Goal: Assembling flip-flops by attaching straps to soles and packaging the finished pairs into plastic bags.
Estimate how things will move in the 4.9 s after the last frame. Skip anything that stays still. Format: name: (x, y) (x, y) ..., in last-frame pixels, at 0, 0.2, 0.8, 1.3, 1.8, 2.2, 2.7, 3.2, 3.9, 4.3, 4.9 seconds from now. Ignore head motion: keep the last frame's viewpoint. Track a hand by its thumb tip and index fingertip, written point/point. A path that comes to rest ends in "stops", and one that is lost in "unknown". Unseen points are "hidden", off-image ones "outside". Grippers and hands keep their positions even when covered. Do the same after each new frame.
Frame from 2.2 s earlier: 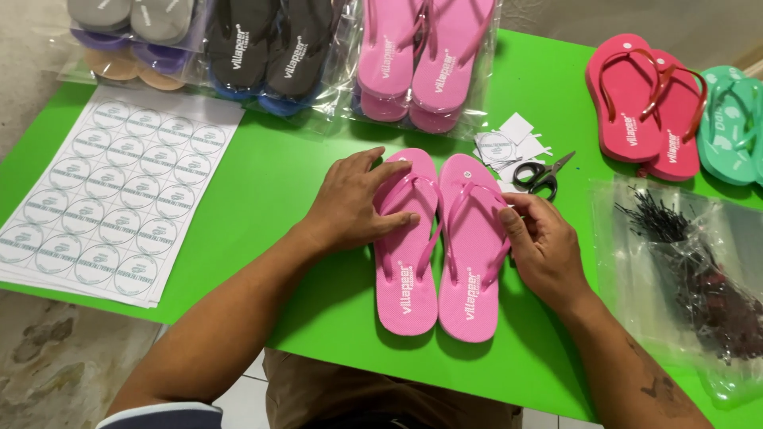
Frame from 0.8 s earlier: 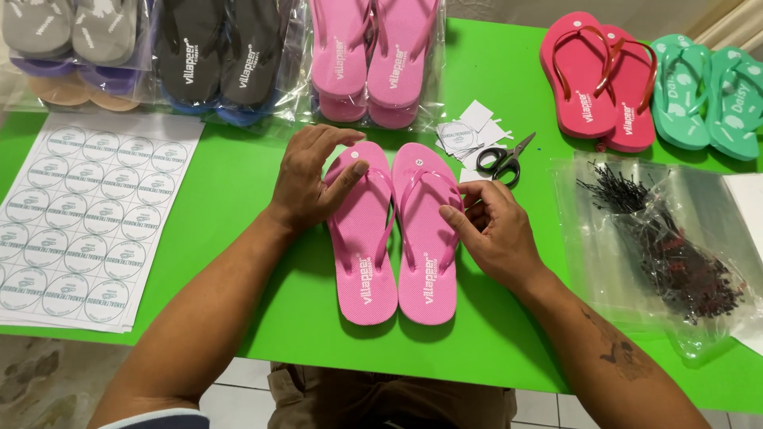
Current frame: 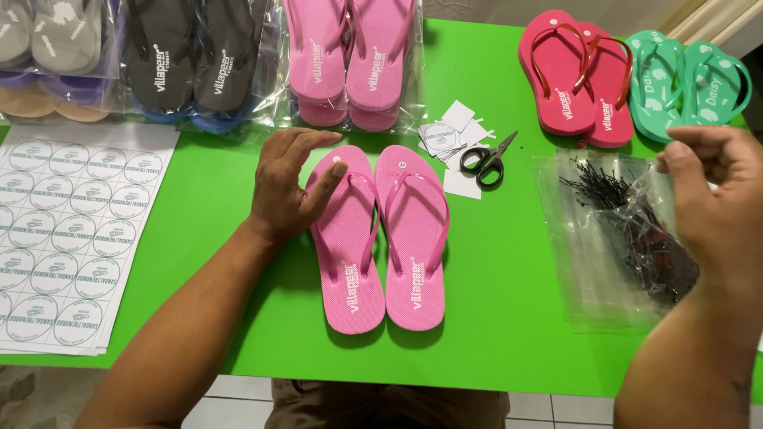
thin black tag string: hidden hidden hidden hidden hidden hidden (413, 209) (395, 213) (405, 218) (403, 209) (399, 197)
left hand: (343, 165)/(336, 141) (351, 148)/(349, 134) (587, 195)/(584, 199) (534, 120)/(540, 119) (402, 166)/(393, 176) (406, 211)/(387, 220) (382, 206)/(365, 202) (373, 217)/(373, 205) (363, 207)/(360, 202) (381, 203)/(385, 198) (393, 198)/(397, 195)
right hand: (675, 144)/(675, 134) (625, 205)/(642, 169) (601, 213)/(605, 189) (591, 207)/(592, 199) (586, 210)/(619, 163) (427, 232)/(446, 168) (435, 220)/(438, 213) (413, 216)/(417, 213) (420, 221)/(429, 219) (423, 206)/(432, 204) (409, 200)/(411, 192)

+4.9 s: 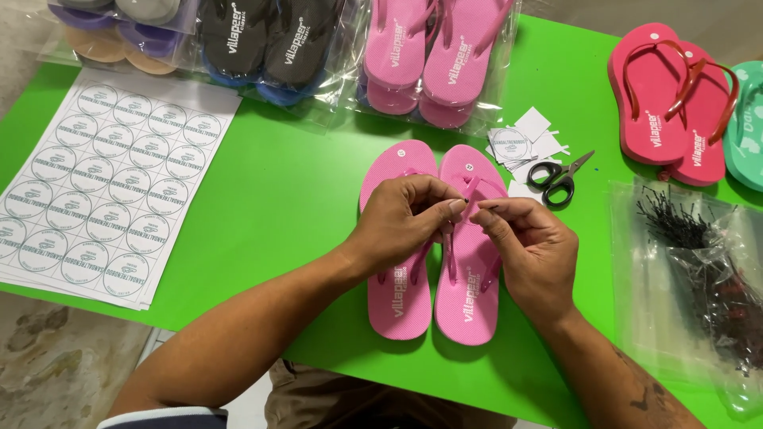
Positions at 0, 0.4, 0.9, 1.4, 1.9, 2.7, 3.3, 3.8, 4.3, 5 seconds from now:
thin black tag string: (469, 205) (470, 212) (470, 212) (475, 210) (477, 212) (476, 211) (467, 213) (461, 213) (465, 216) (434, 258)
left hand: (462, 205)/(464, 202) (466, 211)/(467, 200) (463, 207)/(466, 200) (466, 210)/(467, 202) (466, 211)/(470, 200) (462, 209)/(463, 210) (461, 208)/(460, 211) (458, 209)/(457, 211) (458, 209)/(459, 211) (416, 178)/(399, 161)
right hand: (481, 211)/(483, 203) (475, 217)/(479, 208) (478, 215)/(476, 214) (474, 214)/(474, 213) (476, 215)/(475, 212) (468, 213)/(464, 219) (470, 216)/(466, 221) (469, 213)/(466, 218) (469, 217)/(466, 221) (541, 196)/(510, 213)

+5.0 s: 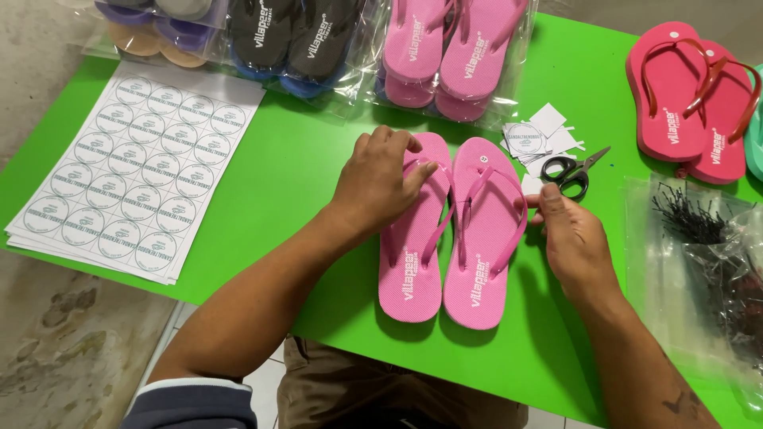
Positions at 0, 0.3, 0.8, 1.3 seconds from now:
pink flip-flop (left foot): (414, 230) (417, 235) (419, 236) (394, 221)
pink flip-flop (right foot): (483, 234) (481, 235) (479, 237) (458, 247)
left hand: (430, 166)/(414, 151) (431, 178)/(416, 156) (428, 173)/(409, 157) (470, 215)/(452, 162)
right hand: (553, 185)/(522, 203) (516, 196)/(510, 211) (517, 203)/(513, 211) (501, 224)/(493, 218)

